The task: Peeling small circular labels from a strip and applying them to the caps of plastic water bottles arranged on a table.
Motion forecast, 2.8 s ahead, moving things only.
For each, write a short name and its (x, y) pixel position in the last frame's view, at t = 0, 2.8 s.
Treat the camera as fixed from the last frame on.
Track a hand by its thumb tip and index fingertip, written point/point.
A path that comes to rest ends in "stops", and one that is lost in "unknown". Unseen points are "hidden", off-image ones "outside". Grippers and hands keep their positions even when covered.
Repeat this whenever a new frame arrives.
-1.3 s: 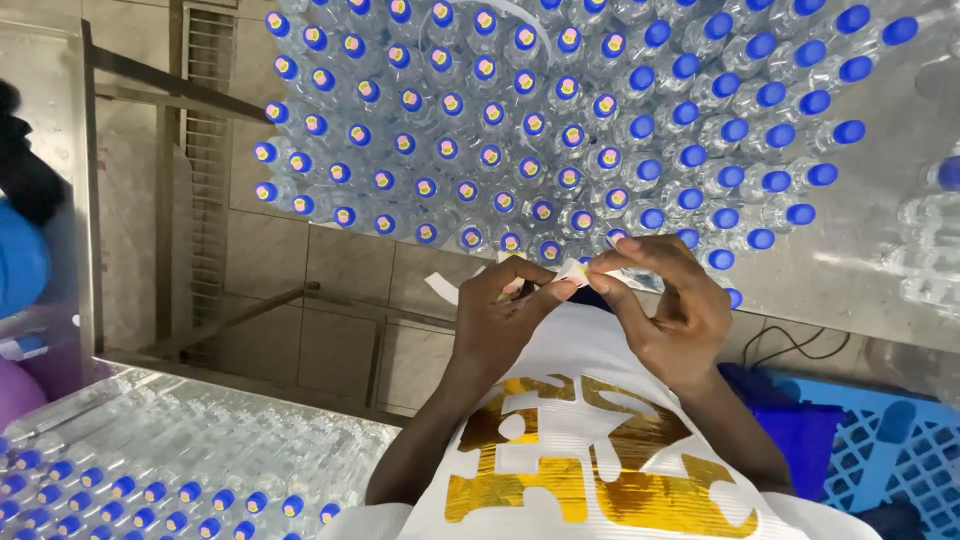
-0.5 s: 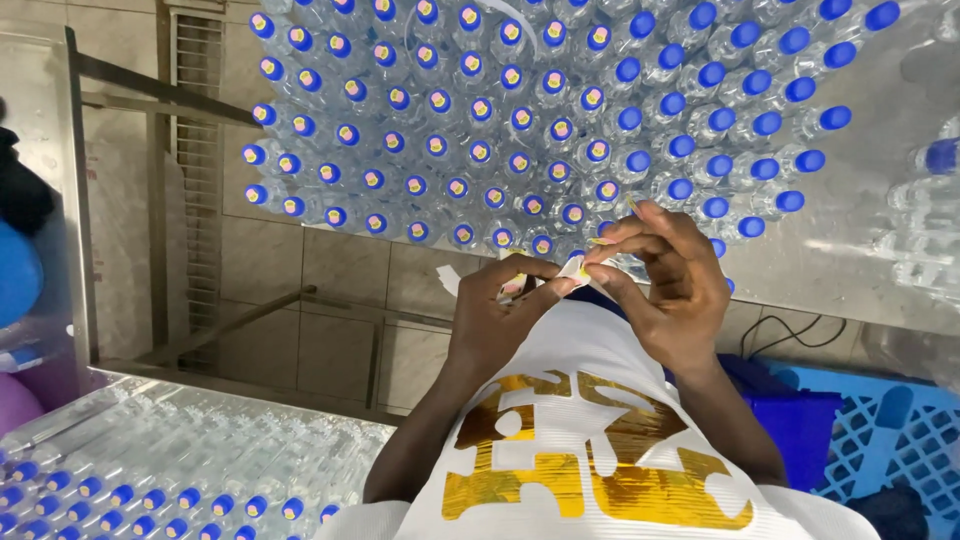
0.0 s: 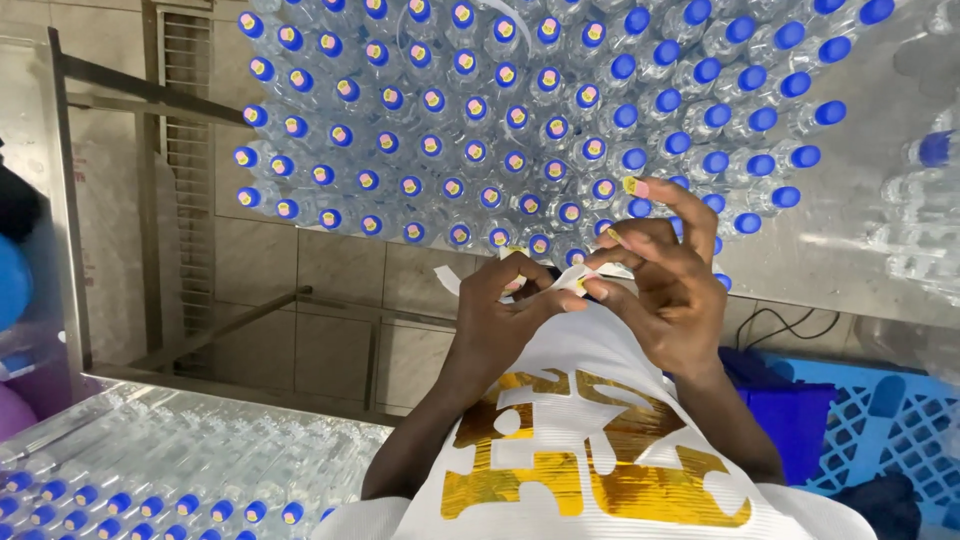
white label backing strip: (567, 279) (471, 345)
left hand: (579, 295)/(549, 293) (465, 343)/(474, 348)
right hand: (590, 283)/(623, 234) outside

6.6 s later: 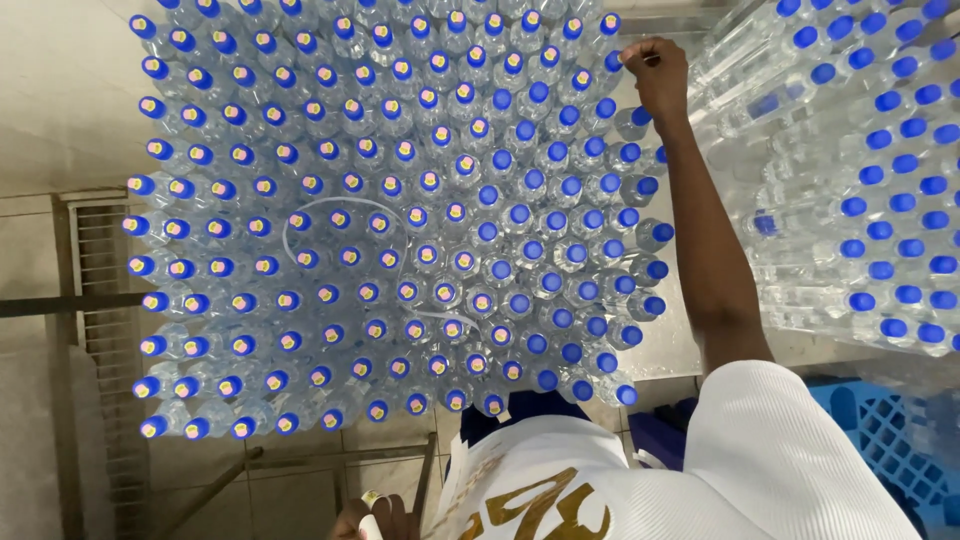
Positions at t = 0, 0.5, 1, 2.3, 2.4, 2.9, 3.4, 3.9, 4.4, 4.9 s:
white label backing strip: hidden hidden (386, 518) (418, 492) (418, 489) (425, 493) (445, 479) (436, 476) (446, 481) (451, 489)
round pink and yellow label: hidden hidden hidden hidden hidden (443, 489) (466, 427) (466, 406) (465, 412) (463, 418)
right hand: (626, 51)/(623, 57) (614, 53)/(618, 54) (620, 59)/(612, 45) (427, 491)/(423, 477) (429, 489)/(426, 480) (459, 488)/(456, 462) (467, 474)/(459, 441) (467, 470)/(462, 412) (470, 470)/(459, 427) (470, 490)/(467, 436)

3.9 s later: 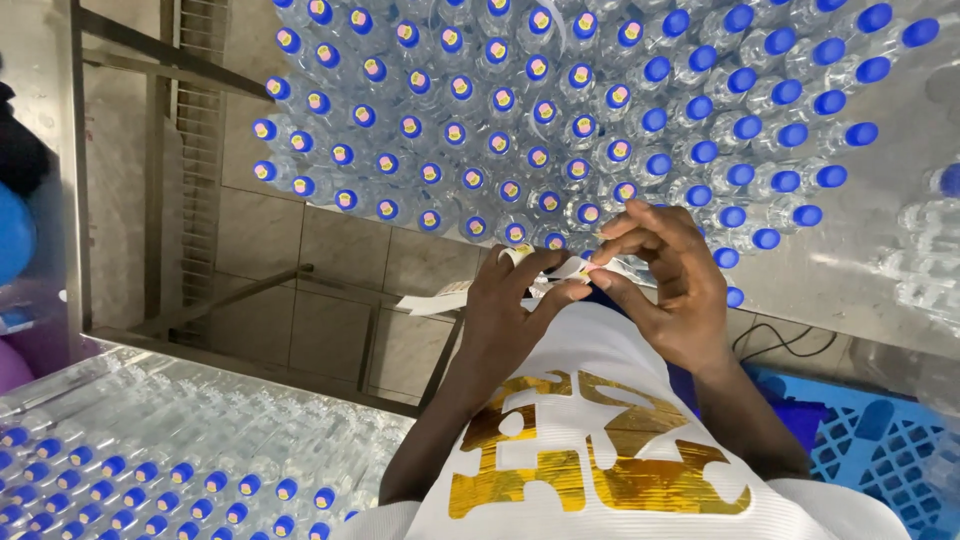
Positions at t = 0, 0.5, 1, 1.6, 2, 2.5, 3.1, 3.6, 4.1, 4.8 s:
white label backing strip: (564, 270) (573, 277) (578, 285) (596, 272) (568, 265) (495, 323) (503, 306) (489, 306) (486, 302) (485, 296)
round pink and yellow label: (630, 202) (630, 206) (630, 209) (646, 192) (708, 76) hidden hidden hidden hidden hidden
left hand: (584, 284)/(567, 256) (582, 285)/(570, 282) (590, 303)/(567, 297) (599, 280)/(594, 273) (566, 274)/(548, 290) (499, 317)/(488, 349) (506, 301)/(503, 330) (491, 305)/(486, 335) (487, 296)/(480, 332) (486, 294)/(479, 327)
right hand: (597, 274)/(631, 202) (599, 276)/(619, 218) (600, 291)/(637, 222) (617, 271)/(647, 215) (678, 162)/(712, 104) outside outside outside outside outside

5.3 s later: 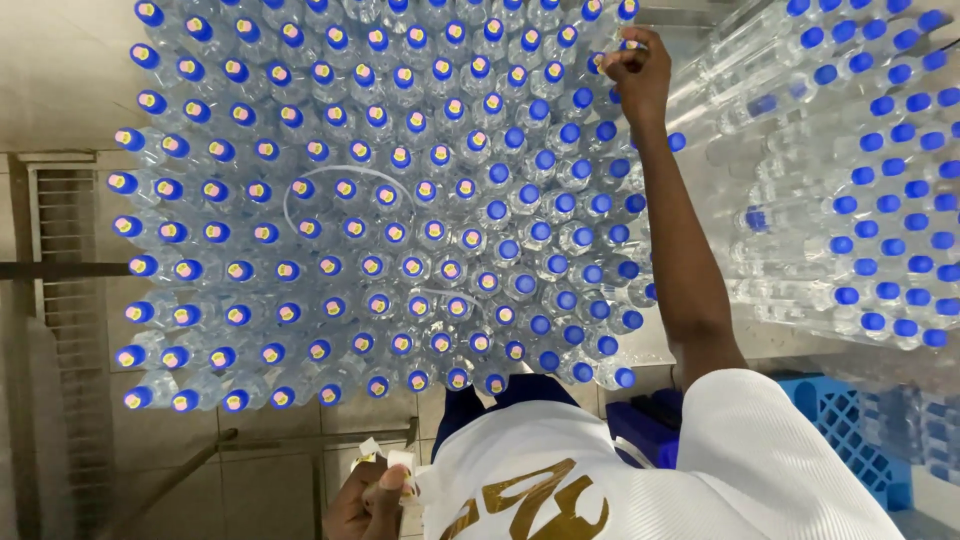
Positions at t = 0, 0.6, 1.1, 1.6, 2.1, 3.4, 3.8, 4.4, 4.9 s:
white label backing strip: (399, 463) (408, 458) (408, 456) (409, 453) (411, 447) (423, 429) (443, 439) (453, 453) (485, 468)
left hand: (402, 463)/(406, 496) (407, 455)/(411, 491) (408, 454)/(412, 488) (410, 456)/(415, 480) (410, 447)/(413, 480) (422, 428)/(423, 449) (453, 443)/(442, 457) (458, 453)/(452, 449) (479, 467)/(487, 459)
right hand: (604, 60)/(621, 35) (589, 84)/(601, 58) (585, 88)/(598, 55) (594, 68)/(607, 28) (629, 81)/(628, 87) (586, 142)/(589, 161) (456, 455)/(438, 424) (466, 457)/(464, 440) (493, 470)/(492, 449)

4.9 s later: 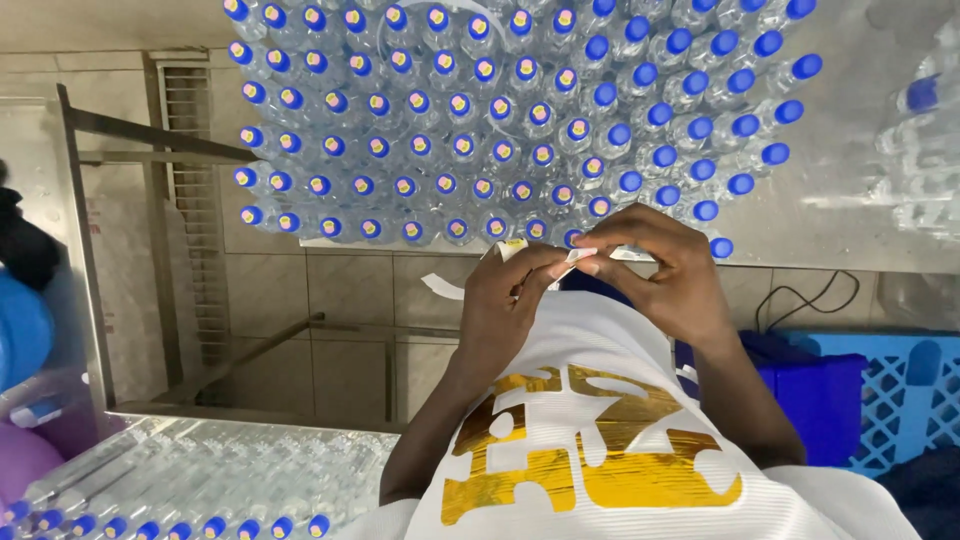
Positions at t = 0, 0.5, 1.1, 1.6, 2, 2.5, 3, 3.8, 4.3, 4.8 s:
white label backing strip: (570, 261) (671, 271) (709, 268) (699, 268) (702, 257) (689, 260) (673, 253) (584, 306) (616, 317) (600, 332)
round pink and yellow label: hidden hidden (730, 262) (743, 225) (740, 208) (740, 188) (714, 183) hidden hidden hidden
round pink and yellow label: hidden hidden hidden hidden hidden (732, 235) (708, 229) outside outside outside
left hand: (563, 260)/(571, 257) (675, 275)/(649, 280) (720, 279)/(688, 268) (733, 281)/(690, 256) (714, 261)/(686, 259) (708, 270)/(686, 238) (675, 263)/(647, 266) (585, 305)/(587, 328) (617, 314)/(621, 331) (601, 328)/(609, 351)
right hand: (578, 262)/(580, 237) (688, 281)/(699, 249) (738, 269)/(759, 229) (740, 256)/(767, 188) (728, 250)/(762, 197) (727, 251)/(764, 188) (702, 255)/(734, 190) outside outside outside

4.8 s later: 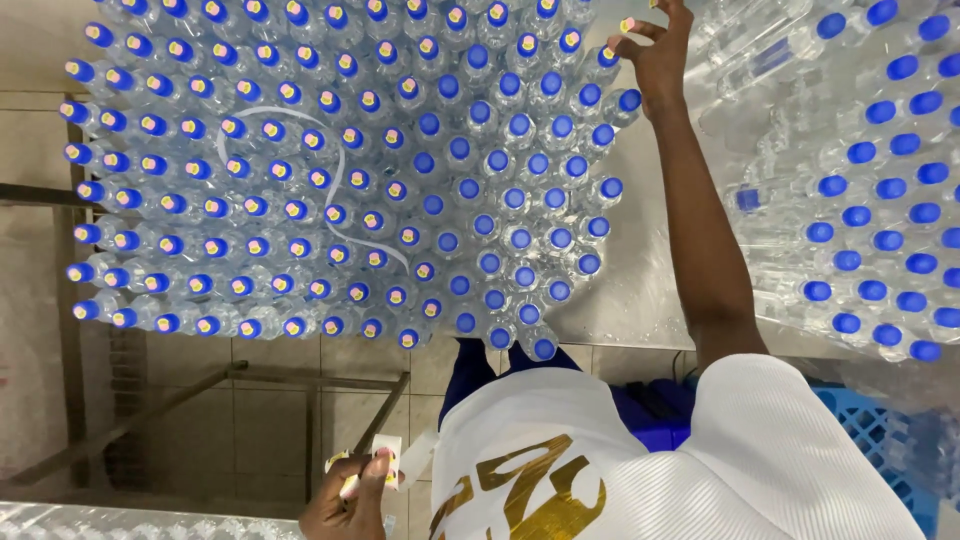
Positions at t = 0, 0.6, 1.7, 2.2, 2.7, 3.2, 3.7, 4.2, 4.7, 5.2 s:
white label backing strip: (386, 455) (364, 452) (342, 477) (332, 479) (332, 478) (337, 470) (340, 461) (341, 465) (338, 421) (336, 431)
round pink and yellow label: (627, 25) (525, 43) hidden hidden hidden hidden hidden hidden hidden hidden
left hand: (385, 451)/(393, 474) (361, 454)/(368, 472) (336, 478)/(348, 486) (326, 479)/(343, 494) (328, 479)/(342, 493) (335, 473)/(348, 486) (335, 464)/(348, 477) (336, 465)/(348, 471) (337, 416)/(340, 430) (343, 429)/(340, 433)
right hand: (610, 35)/outside (518, 65)/(524, 24) (471, 39)/(465, 7) (477, 36)/(471, 3) (444, 72)/(437, 44) (448, 63)/(441, 41) (515, 64)/(523, 69) (508, 71)/(523, 72) unknown

